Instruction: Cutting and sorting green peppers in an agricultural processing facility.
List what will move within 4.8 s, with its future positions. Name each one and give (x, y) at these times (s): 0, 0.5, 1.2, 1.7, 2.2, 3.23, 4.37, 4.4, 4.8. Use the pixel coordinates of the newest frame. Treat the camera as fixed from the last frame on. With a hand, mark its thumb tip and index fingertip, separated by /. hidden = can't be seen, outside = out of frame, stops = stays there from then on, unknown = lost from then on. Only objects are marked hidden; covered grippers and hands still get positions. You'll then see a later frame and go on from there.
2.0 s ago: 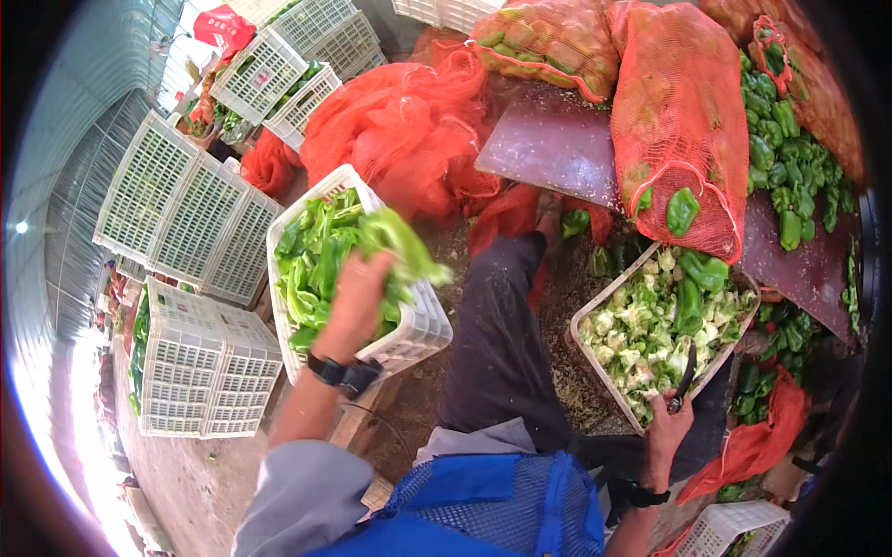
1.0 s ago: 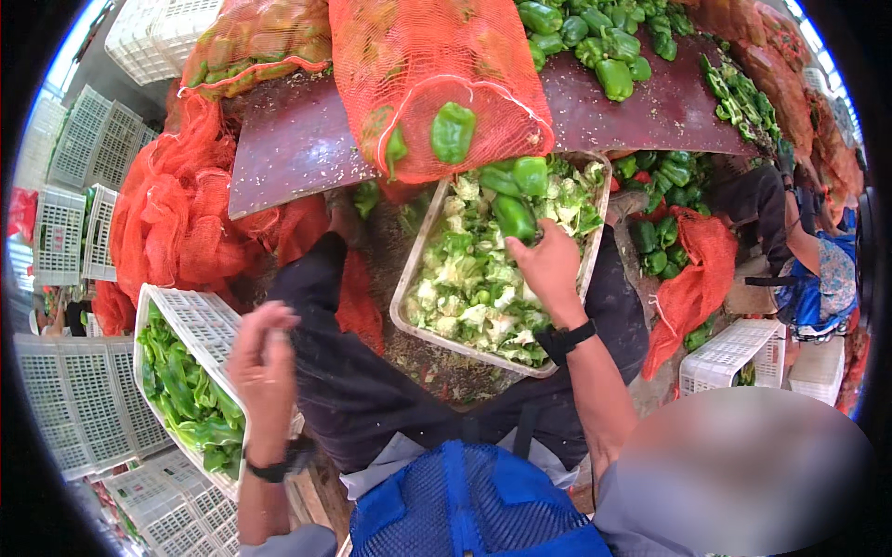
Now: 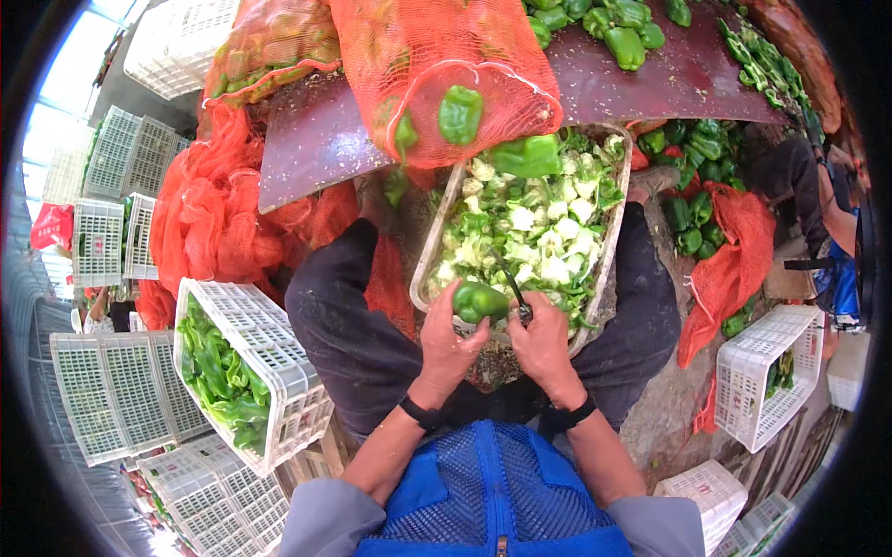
curved knife: (516, 292) (516, 326) hidden hidden (503, 292) (487, 321) (578, 297) (575, 291) (536, 273)
green pepper: (479, 302) (497, 307) (505, 322) (499, 313) (458, 308) (449, 337) (463, 330) (458, 330) (342, 354)
long green pepper half: hidden hidden hidden hidden (527, 277) (509, 266) (509, 266) (509, 266) (515, 261)
left hand: (483, 320)/(457, 280) (500, 331)/(476, 284) (498, 339)/(475, 290) (510, 332)/(485, 288) (457, 326)/(446, 290) (453, 365)/(453, 307) (447, 342)/(448, 307) (445, 341)/(445, 307) (354, 375)/(336, 326)
right hand: (513, 312)/(518, 306) (512, 342)/(520, 334) (517, 351)/(525, 344) (506, 334)/(510, 324) (507, 330)/(512, 343) (483, 348)/(485, 339) (527, 330)/(527, 326) (537, 323)/(536, 318) (504, 272)/(518, 259)

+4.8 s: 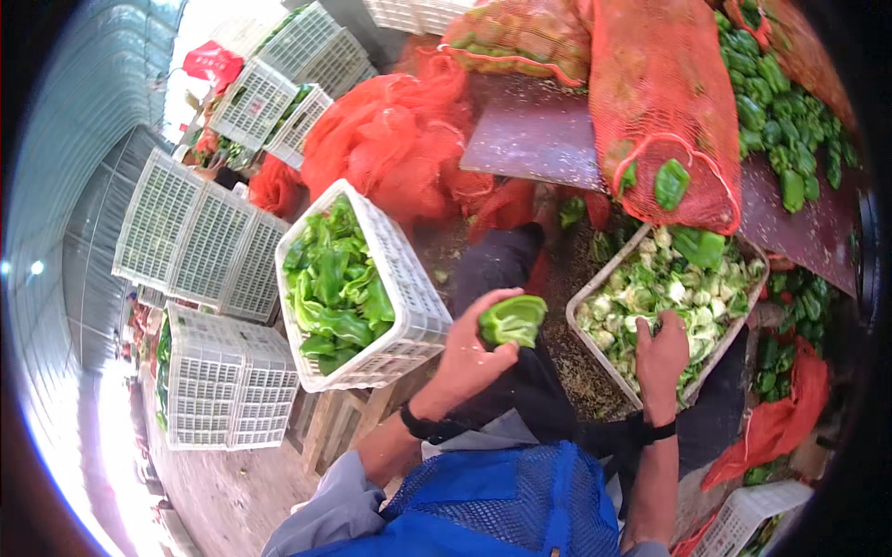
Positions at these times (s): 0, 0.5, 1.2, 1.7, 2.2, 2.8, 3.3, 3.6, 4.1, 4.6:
curved knife: (666, 338) (639, 308) (629, 357) (623, 368) (620, 372) (644, 357) (696, 359) (636, 358) (664, 369) (674, 372)
green pepper: (513, 320) (304, 227) hidden hidden hidden hidden hidden hidden hidden hidden
long green pepper half: (657, 320) (661, 320) (595, 383) (601, 379) (600, 368) (613, 367) (612, 360) (617, 356) (603, 353) (615, 309)
left hand: (512, 343)/(519, 295) (309, 238)/(295, 196) (609, 349)/(626, 347) (607, 357)/(615, 345) (599, 350)/(612, 343) (605, 376)/(611, 347) (596, 346)/(620, 343) (610, 358)/(618, 329) (599, 354)/(609, 340) (604, 334)/(619, 299)
right hand: (646, 324)/(660, 319) (624, 339)/(643, 327) (590, 406)/(601, 378) (587, 402)/(600, 383) (604, 391)/(615, 374) (615, 380)/(612, 386) (665, 371)/(672, 368) (607, 377)/(604, 382) (630, 383)/(626, 382) (642, 391)/(644, 385)

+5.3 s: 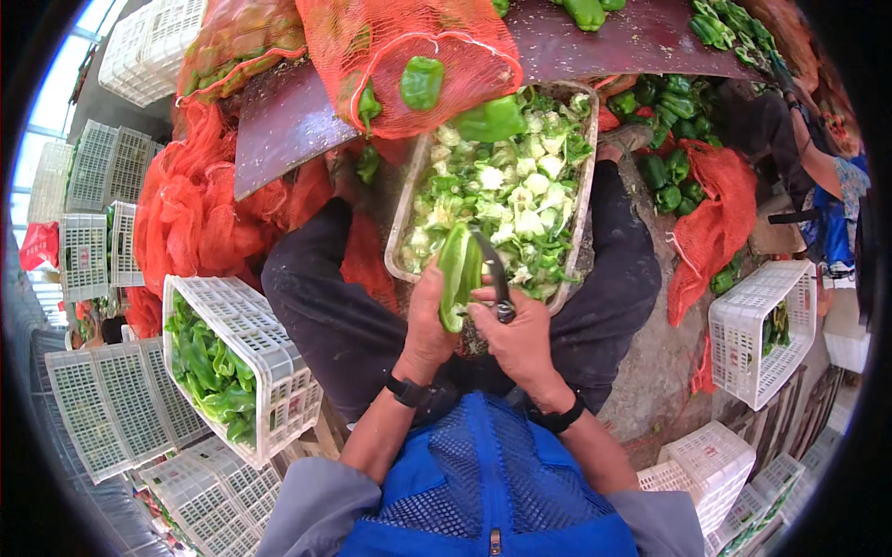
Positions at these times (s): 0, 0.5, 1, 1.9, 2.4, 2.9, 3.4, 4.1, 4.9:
curved knife: (496, 277) (548, 200) (536, 212) (512, 236) (509, 249) (470, 279) (482, 251) (499, 212) (461, 294)
long green pepper half: (459, 276) (401, 258) (175, 315) hidden hidden hidden hidden hidden hidden
green bell pepper: (491, 118) (491, 118) (509, 119) (454, 281) (443, 271) (449, 268) (455, 269) (390, 277) (436, 291)
left hand: (430, 268)/(463, 250) (410, 276)/(398, 242) (189, 331)/(166, 315) (452, 310)/(422, 249) (448, 293)/(421, 258) (454, 295)/(423, 254) (455, 293)/(432, 258) (389, 301)/(375, 270) (437, 305)/(436, 280)
right hand: (476, 307)/(477, 303) (513, 228)/(523, 234) (508, 114)/(545, 118) (513, 245)/(505, 271) (494, 281)/(503, 288) (475, 305)/(487, 301) (472, 299)/(481, 292) (487, 252)/(490, 256) (460, 313)/(463, 309)

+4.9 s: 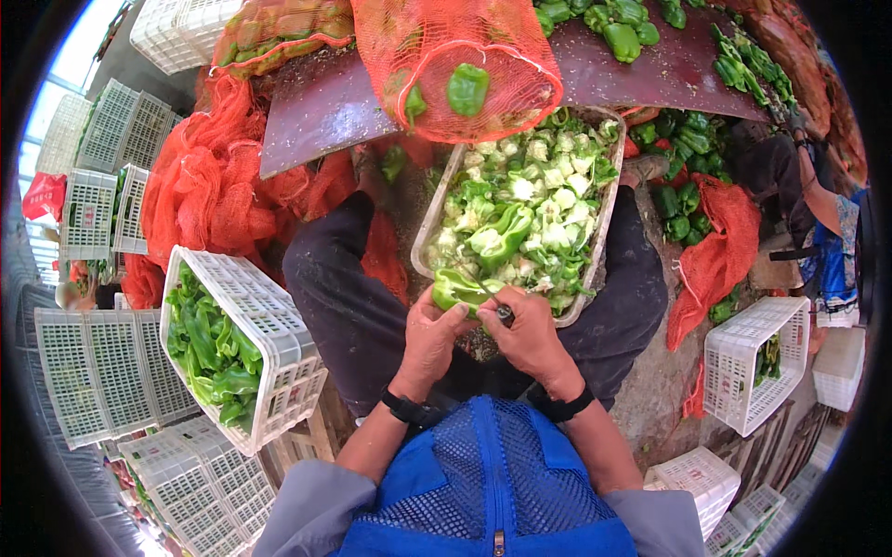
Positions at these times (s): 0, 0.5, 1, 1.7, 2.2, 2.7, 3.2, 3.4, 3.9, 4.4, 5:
curved knife: (488, 295) (477, 301) (559, 247) (525, 257) (529, 234) (533, 210) (503, 306) (491, 306) (502, 278) (505, 281) (522, 262)
green bell pepper: (461, 291) (475, 306) (474, 303) (450, 289) (219, 324) (203, 354) stops
wide green pepper half: (500, 235) (500, 235) (500, 235) (500, 235) (498, 249) (496, 264) (487, 310) (484, 305) (485, 300) (487, 293) (484, 303)
left hand: (464, 303)/(463, 280) (467, 310)/(471, 284) (465, 314)/(461, 279) (443, 298)/(434, 274) (226, 339)/(188, 308) (392, 308)/(381, 277) (469, 287)/(487, 278) (474, 291)/(486, 277) (479, 300)/(482, 280) (477, 296)/(487, 279) (478, 310)/(478, 282)
right hand: (485, 313)/(489, 310) (498, 316)/(502, 303) (529, 277)/(530, 280) (514, 283)/(515, 268) (484, 269)/(498, 249) (510, 266)/(512, 247) (490, 330)/(500, 295) (490, 326)/(498, 296) (494, 317)/(498, 303) (494, 309)/(505, 301) (506, 288)/(506, 294)

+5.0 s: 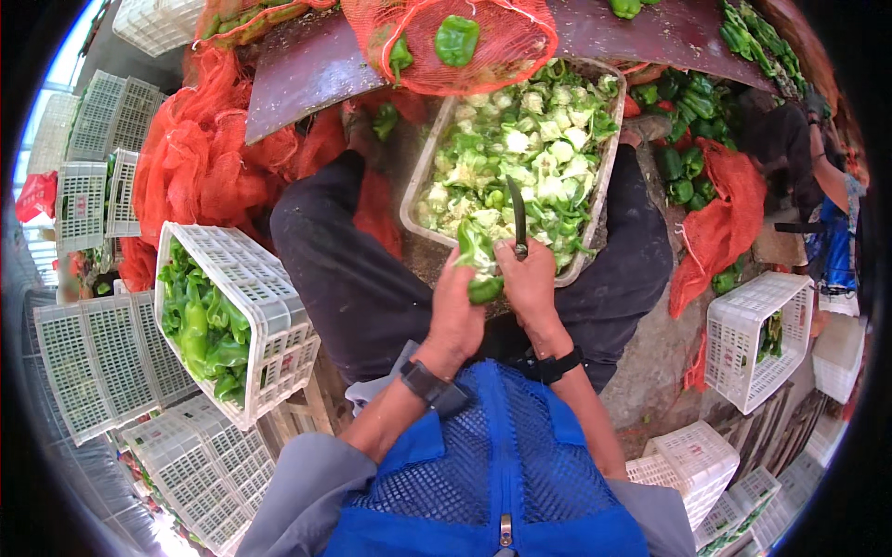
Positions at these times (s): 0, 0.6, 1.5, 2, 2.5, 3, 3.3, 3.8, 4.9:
curved knife: (519, 219) (523, 220) (532, 227) (481, 244) (506, 221) (530, 199) (585, 183) (571, 199) (514, 190)
wide green pepper half: (479, 262) (473, 249) (468, 248) (479, 263) (489, 261) (495, 271) (488, 265) (456, 219) (454, 237)
left hand: (471, 268)/(472, 239) (443, 248)/(460, 229) (443, 244)/(456, 225) (470, 256)/(469, 236) (476, 257)/(481, 242) (477, 260)/(491, 250) (469, 257)/(492, 240) (464, 237)/(442, 191) (429, 233)/(459, 216)
right hand: (502, 245)/(502, 252) (506, 251)/(509, 241) (492, 263)/(497, 257) (487, 264)/(505, 256) (511, 242)/(525, 232) (517, 234)/(522, 237) (554, 211)/(557, 202) (542, 232)/(545, 226) (497, 224)/(502, 227)

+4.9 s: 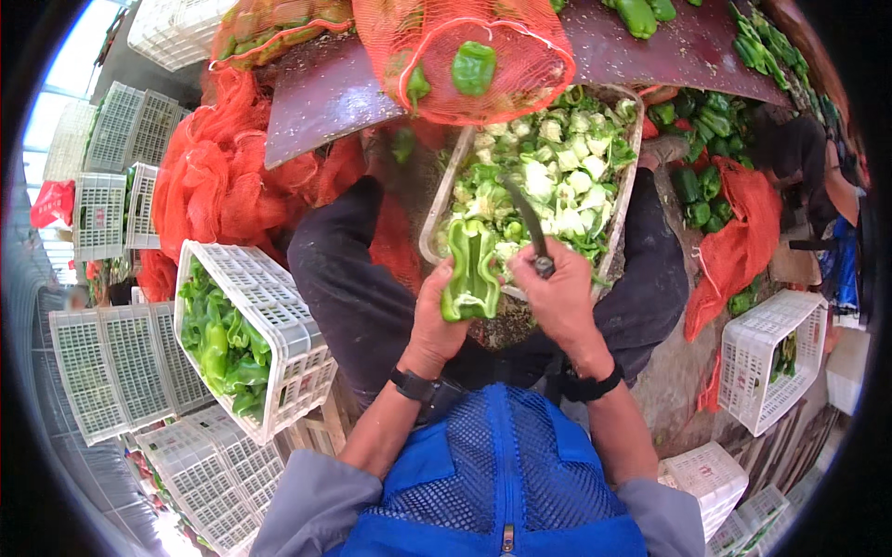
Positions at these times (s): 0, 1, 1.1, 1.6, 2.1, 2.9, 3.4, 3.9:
curved knife: (531, 227) (599, 185) (601, 184) (607, 178) (613, 180) (617, 190) (554, 219) (548, 236)
wide green pepper half: (471, 270) (235, 334) (215, 368) (255, 382) (264, 366) hidden hidden hidden
left hand: (446, 268)/(477, 249) (253, 349)/(219, 327) (230, 384)/(196, 369) (267, 410)/(248, 389) (280, 385)/(268, 360) (383, 315)/(378, 276) (501, 248)/(510, 230) (514, 268)/(521, 255)
right hand: (513, 261)/(518, 263) (586, 216)/(595, 212) (592, 210)/(609, 201) (593, 206)/(616, 191) (597, 208)/(625, 186) (610, 200)/(601, 210) (537, 261)/(539, 251) (532, 269)/(537, 262)

